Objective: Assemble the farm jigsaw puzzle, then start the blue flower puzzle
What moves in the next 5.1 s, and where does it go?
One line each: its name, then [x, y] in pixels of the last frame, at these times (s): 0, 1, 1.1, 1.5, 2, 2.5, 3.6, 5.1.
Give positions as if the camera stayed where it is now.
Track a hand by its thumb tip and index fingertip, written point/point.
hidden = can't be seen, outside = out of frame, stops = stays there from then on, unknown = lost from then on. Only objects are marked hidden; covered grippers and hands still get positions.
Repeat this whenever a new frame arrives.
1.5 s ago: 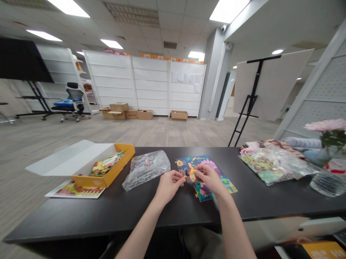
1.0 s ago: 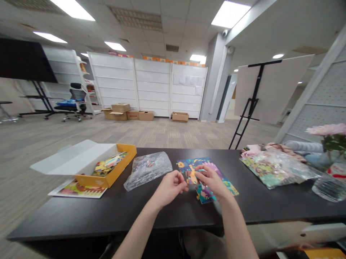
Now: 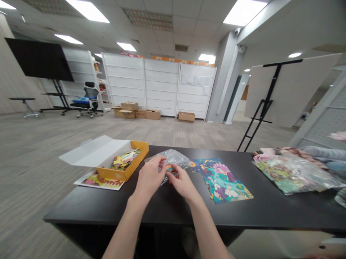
blue flower jigsaw puzzle: [220, 178] [216, 178] [216, 178] [211, 175] [212, 175] stops
left hand: [164, 164]/[166, 160] [211, 194]/[211, 188] [217, 200]/[215, 194] [211, 197]/[207, 192] [209, 195]/[205, 192] [208, 197]/[203, 193] [210, 197]/[204, 190] [208, 196]/[205, 189]
right hand: [166, 173]/[166, 166] [225, 181]/[227, 174] [226, 182]/[229, 175] [225, 181]/[227, 174] [232, 181]/[232, 180] [231, 182]/[231, 180] [227, 188]/[227, 183] [224, 182]/[222, 179]

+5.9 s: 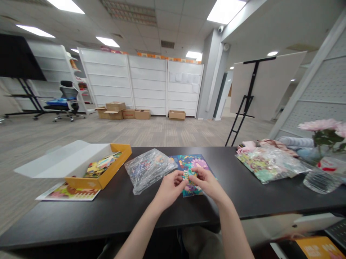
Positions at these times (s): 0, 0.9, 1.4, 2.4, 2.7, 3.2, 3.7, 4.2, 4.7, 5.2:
stack of teal puzzle pieces: [188, 175] [169, 190] [160, 192] [168, 191] [169, 191] [173, 191] [174, 190] [177, 190] hidden hidden
left hand: [189, 180]/[188, 178] [171, 191]/[171, 187] [190, 197]/[191, 180] [170, 199]/[170, 189] [168, 197]/[169, 188] [174, 203]/[175, 178] [174, 196]/[175, 187] [181, 196]/[179, 184] [175, 192]/[177, 187] [168, 193]/[173, 188]
right hand: [188, 177]/[188, 174] [200, 194]/[201, 190] [198, 195]/[200, 190] [196, 184]/[195, 179] [198, 180]/[199, 178] [175, 185]/[178, 185] [188, 189]/[190, 185] [191, 186]/[190, 182] [182, 198]/[184, 180] [190, 189]/[190, 182]

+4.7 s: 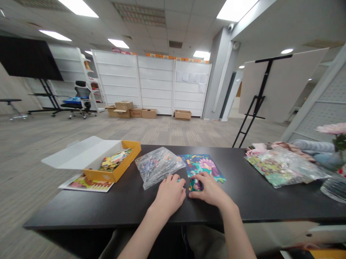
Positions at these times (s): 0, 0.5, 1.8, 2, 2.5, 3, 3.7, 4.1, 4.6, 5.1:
left hand: [183, 189]/[185, 185] [176, 190]/[181, 186] [181, 189]/[184, 187] [181, 189]/[185, 186] [190, 199]/[191, 175] [186, 199]/[185, 185] [183, 198]/[184, 185] [183, 197]/[184, 185] [183, 196]/[184, 179] [185, 195]/[185, 177]
right hand: [190, 196]/[192, 179] [198, 188]/[198, 181] [202, 188]/[201, 180] [202, 188]/[200, 181] [195, 179]/[198, 177] [199, 178]/[202, 177] [198, 182]/[198, 172] [198, 183]/[196, 173] [201, 177]/[201, 173] [188, 181]/[188, 183]

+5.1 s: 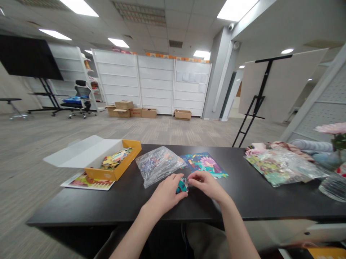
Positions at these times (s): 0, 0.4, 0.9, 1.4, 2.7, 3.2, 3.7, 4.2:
left hand: [185, 193]/[185, 176] [186, 193]/[187, 182] [186, 189]/[187, 180] [187, 191]/[188, 184] [188, 197]/[187, 181] [185, 197]/[184, 180] [184, 196]/[185, 182] [183, 198]/[181, 175]
right hand: [188, 180]/[188, 182] [219, 173]/[224, 171] [222, 172]/[221, 169] [226, 171]/[225, 164] [209, 179]/[212, 173] [213, 180]/[215, 174] [211, 181]/[210, 172] [203, 170]/[204, 167]

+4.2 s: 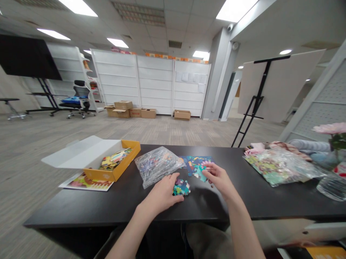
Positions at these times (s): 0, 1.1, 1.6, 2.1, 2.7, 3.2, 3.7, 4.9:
stack of teal puzzle pieces: [182, 188] [177, 186] [178, 186] [176, 186] [176, 186] [177, 184] [181, 177] [183, 181]
left hand: [182, 198]/[180, 175] [180, 196]/[181, 178] [180, 197]/[181, 177] [176, 198]/[179, 180] [177, 198]/[178, 178] [179, 198]/[178, 178] [179, 187]/[179, 172] [176, 187]/[180, 172]
right hand: [202, 171]/[203, 168] [176, 184]/[179, 184] [176, 183]/[178, 183] [171, 186]/[174, 185] [171, 189]/[171, 184] [173, 190]/[167, 181] [180, 182]/[180, 172] [183, 185]/[181, 177]

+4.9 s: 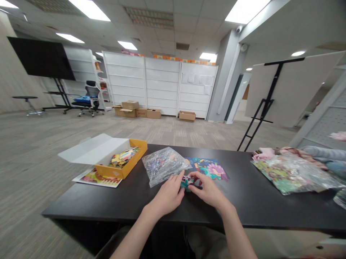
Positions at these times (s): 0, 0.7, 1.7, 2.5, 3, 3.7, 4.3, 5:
blue flower jigsaw puzzle: [209, 168] [209, 168] [209, 168] [208, 167] [211, 171] [214, 176] stops
stack of teal puzzle pieces: [189, 183] [185, 177] [168, 164] hidden hidden hidden hidden hidden
blue and orange puzzle pieces: hidden hidden hidden [187, 162] [190, 173] [191, 181] [191, 180] [196, 190]
left hand: [182, 188]/[186, 173] [158, 168]/[158, 168] [162, 172]/[166, 167] [165, 178]/[171, 175] [161, 179]/[164, 170] [191, 180]/[186, 178] [191, 182]/[190, 175] [200, 193]/[193, 186]
right hand: [189, 186]/[187, 178] [186, 176]/[189, 172] [161, 172]/[157, 172] [193, 176]/[196, 172] [207, 185]/[204, 179] [208, 195]/[202, 189] [200, 187]/[197, 182] [206, 180]/[203, 174]

